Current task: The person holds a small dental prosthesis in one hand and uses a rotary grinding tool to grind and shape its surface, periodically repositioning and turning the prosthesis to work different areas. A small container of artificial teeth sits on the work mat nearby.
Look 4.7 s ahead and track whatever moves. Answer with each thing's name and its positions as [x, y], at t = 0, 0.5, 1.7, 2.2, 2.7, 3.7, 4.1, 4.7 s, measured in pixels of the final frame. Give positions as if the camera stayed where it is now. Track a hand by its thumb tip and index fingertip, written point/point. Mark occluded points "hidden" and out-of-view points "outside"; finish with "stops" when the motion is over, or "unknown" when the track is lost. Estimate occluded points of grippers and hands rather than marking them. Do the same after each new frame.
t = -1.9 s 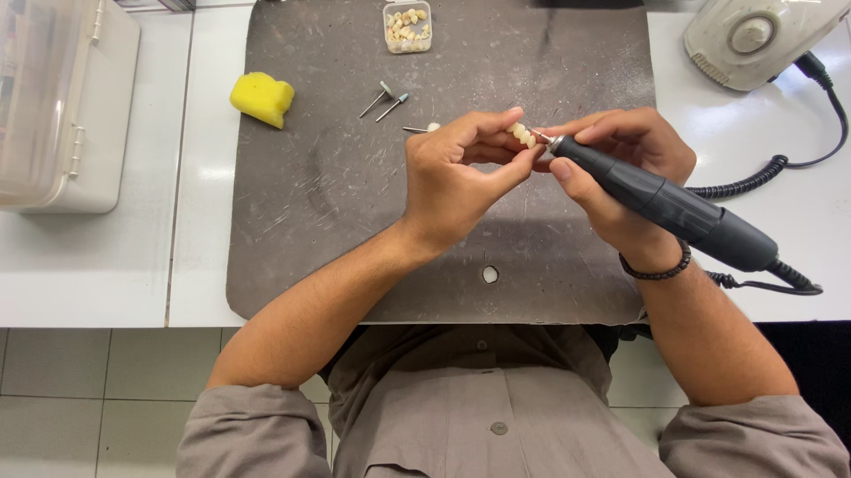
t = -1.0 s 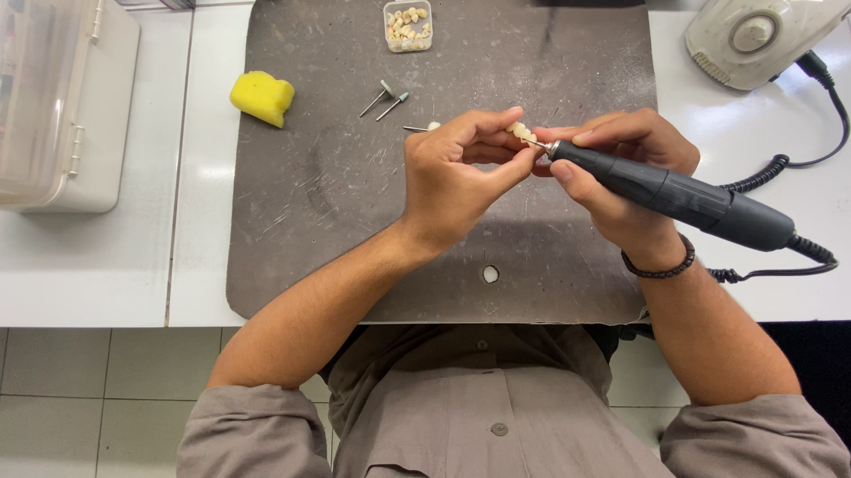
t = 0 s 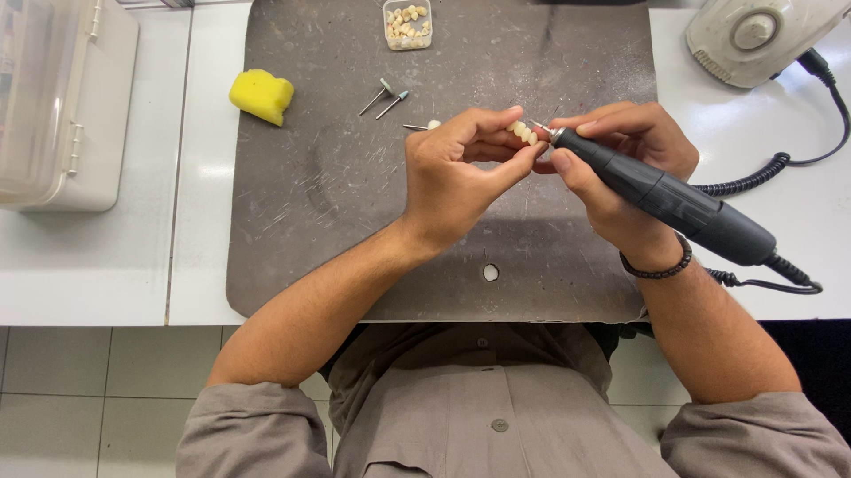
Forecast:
small ivory dental bridge: [525, 133] [554, 142] [527, 138] [506, 124] [489, 122] [500, 119] [491, 127] [480, 154]
black rotary grinding handpiece: [665, 197] [693, 208] [664, 216] [635, 200] [615, 197] [621, 153] [611, 161] [601, 173]
left hand: [531, 146]/[523, 112] [559, 155]/[557, 121] [533, 156]/[532, 112] [514, 141]/[510, 101] [493, 137]/[490, 99] [479, 136]/[501, 109] [471, 140]/[485, 122] [476, 171]/[472, 156]
right hand: [560, 152]/[587, 130] [583, 164]/[609, 143] [561, 171]/[588, 149] [537, 155]/[561, 130] [513, 158]/[536, 134] [540, 100]/[548, 76] [510, 132]/[541, 78] [494, 163]/[514, 100]

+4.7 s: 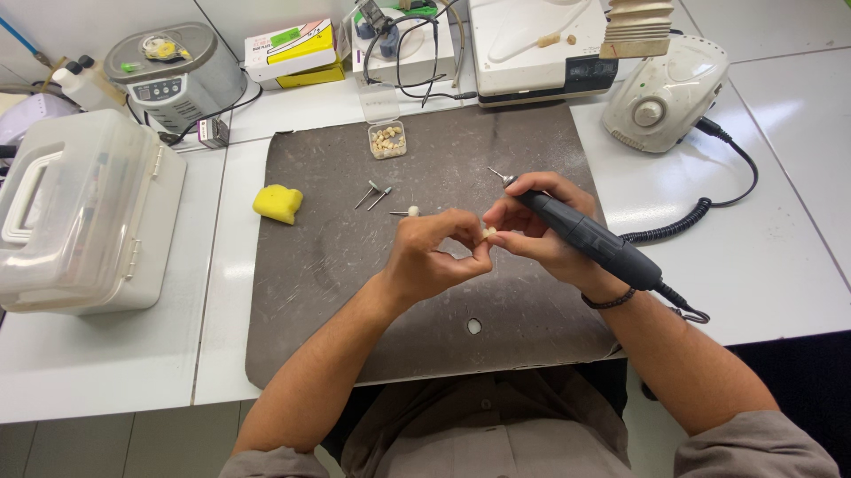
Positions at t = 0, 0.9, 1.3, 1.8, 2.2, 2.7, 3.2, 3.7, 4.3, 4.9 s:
small ivory dental bridge: [488, 232] [485, 215] [489, 215] [474, 201] [479, 212] [476, 209] [475, 205] [472, 211] [473, 221] [480, 201]
black rotary grinding handpiece: [589, 236] [592, 234] [590, 243] [621, 220] [613, 214] [607, 214] [603, 216] [601, 218] [583, 223] [584, 220]
left hand: [487, 246]/[482, 235] [479, 219]/[482, 207] [480, 227]/[487, 214] [462, 214]/[465, 197] [469, 225]/[471, 203] [470, 217]/[471, 205] [470, 214]/[470, 202] [473, 219]/[468, 212] [476, 228]/[450, 202] [469, 213]/[471, 196]
right hand: [500, 238]/[508, 189] [505, 219]/[518, 182] [505, 224]/[521, 184] [561, 188]/[536, 175] [525, 217]/[525, 201] [515, 214]/[519, 200] [510, 213]/[517, 198] [526, 182]/[518, 171] [499, 219]/[509, 179] [499, 208]/[519, 167]

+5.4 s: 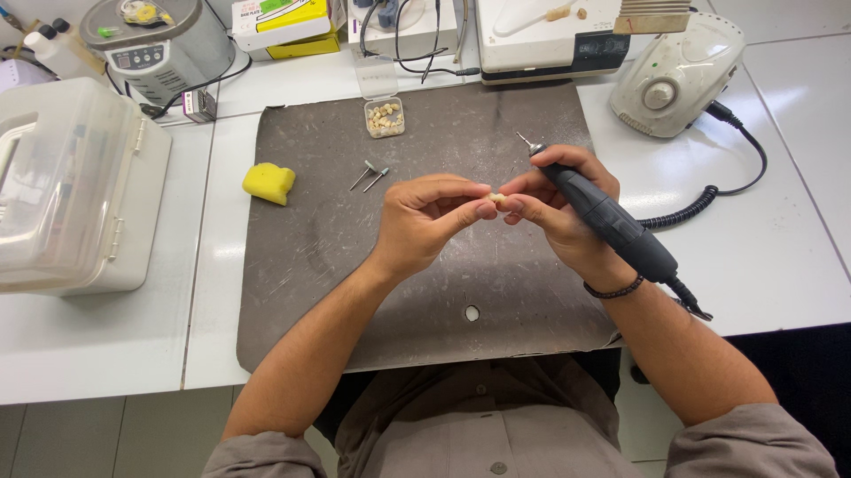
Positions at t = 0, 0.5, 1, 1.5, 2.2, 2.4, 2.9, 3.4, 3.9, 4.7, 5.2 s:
black rotary grinding handpiece: [605, 215] [605, 216] [633, 191] [618, 208] stops
right hand: [518, 197]/[535, 158] [519, 198]/[535, 157] [561, 168]/[542, 158] [521, 207]/[526, 192] [524, 197]/[526, 183] [523, 199]/[525, 185] [521, 205]/[522, 190] stops

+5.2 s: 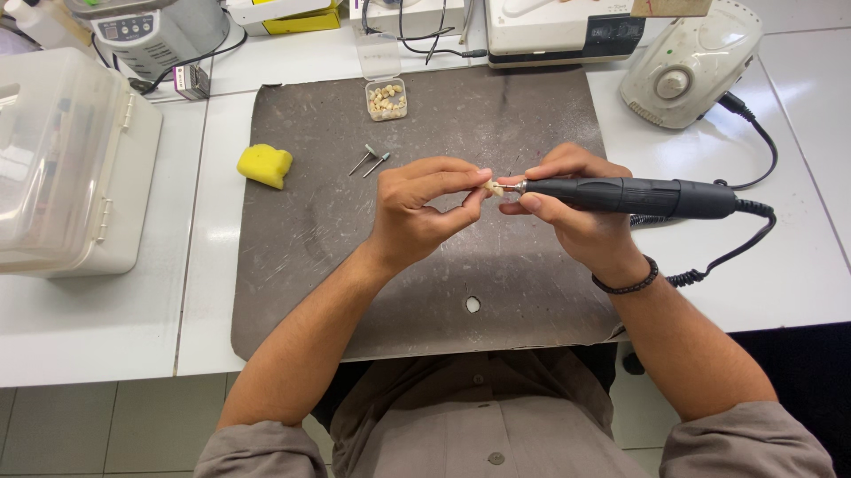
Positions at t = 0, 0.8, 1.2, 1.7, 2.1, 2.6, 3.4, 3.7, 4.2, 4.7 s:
small ivory dental bridge: [493, 187] [500, 189] [502, 195] [500, 196] [502, 200] stops
black rotary grinding handpiece: [629, 195] [613, 216] [613, 224] [634, 211] [644, 205] [643, 205] [642, 204] [643, 206] [643, 207] [652, 202]
left hand: [481, 191]/[489, 176] [489, 205]/[489, 193] [496, 206]/[491, 195] [491, 205]/[491, 193] [492, 207]/[495, 197] stops
right hand: [529, 195]/[530, 181] [529, 182]/[536, 151] [521, 206]/[537, 161] [578, 178]/[544, 158] [531, 208]/[535, 188] [529, 209]/[532, 191] [529, 212]/[529, 194] [531, 211]/[531, 193] [529, 210]/[532, 192] [576, 175]/[556, 159]

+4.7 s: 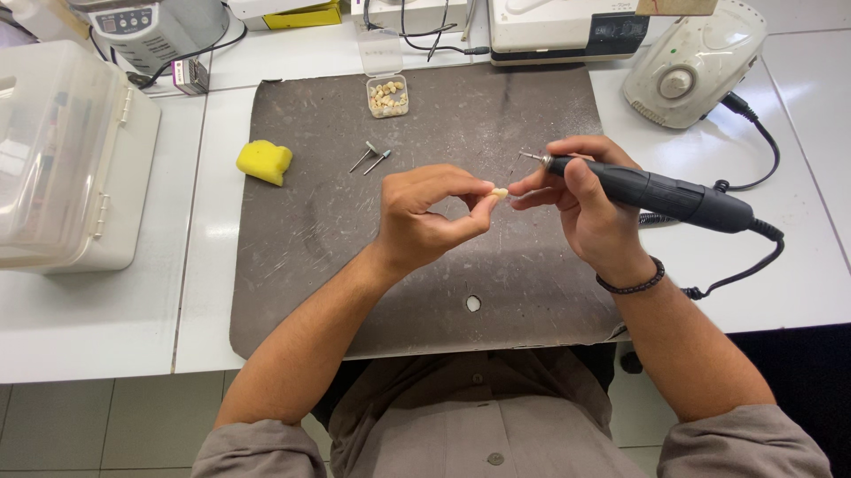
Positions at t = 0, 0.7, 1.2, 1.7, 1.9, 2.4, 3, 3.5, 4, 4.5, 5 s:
black rotary grinding handpiece: [649, 191] [628, 218] [629, 220] [623, 229] [622, 227] [624, 224] [618, 226] [649, 217] [634, 218] stops
left hand: [493, 199]/[491, 192] [505, 208]/[505, 194] [504, 208]/[500, 195] [506, 209]/[495, 184] [506, 213]/[501, 189] [505, 205]/[501, 192] [500, 206]/[499, 184] [483, 186]/[491, 176] stops
right hand: [575, 164]/[554, 148] [526, 201]/[548, 155] [545, 192]/[548, 158] [526, 198]/[543, 161] [527, 200]/[545, 160] [526, 202]/[544, 159] [521, 205]/[544, 158] [562, 185]/[550, 167] [527, 202]/[536, 184] stops

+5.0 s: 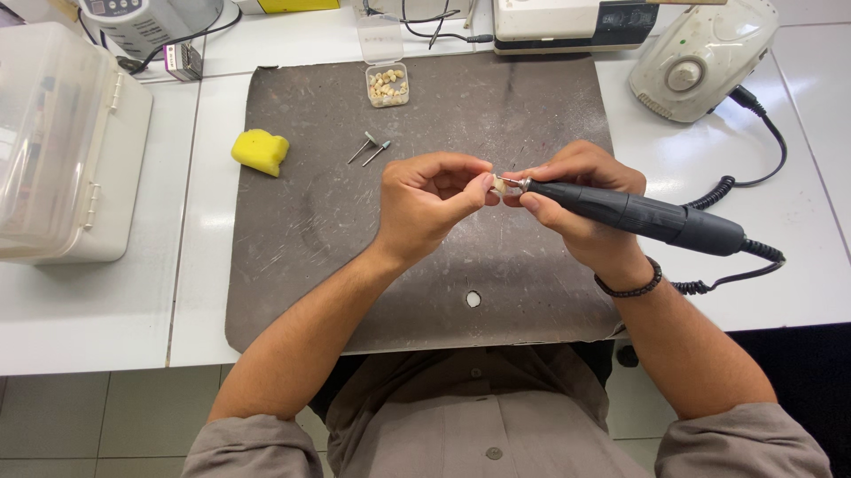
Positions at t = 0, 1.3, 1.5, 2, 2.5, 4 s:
right hand: [527, 196]/[535, 180] [525, 198]/[533, 181] [523, 196]/[531, 179] [523, 196]/[534, 181] [522, 200]/[531, 184] [530, 183]/[555, 144]

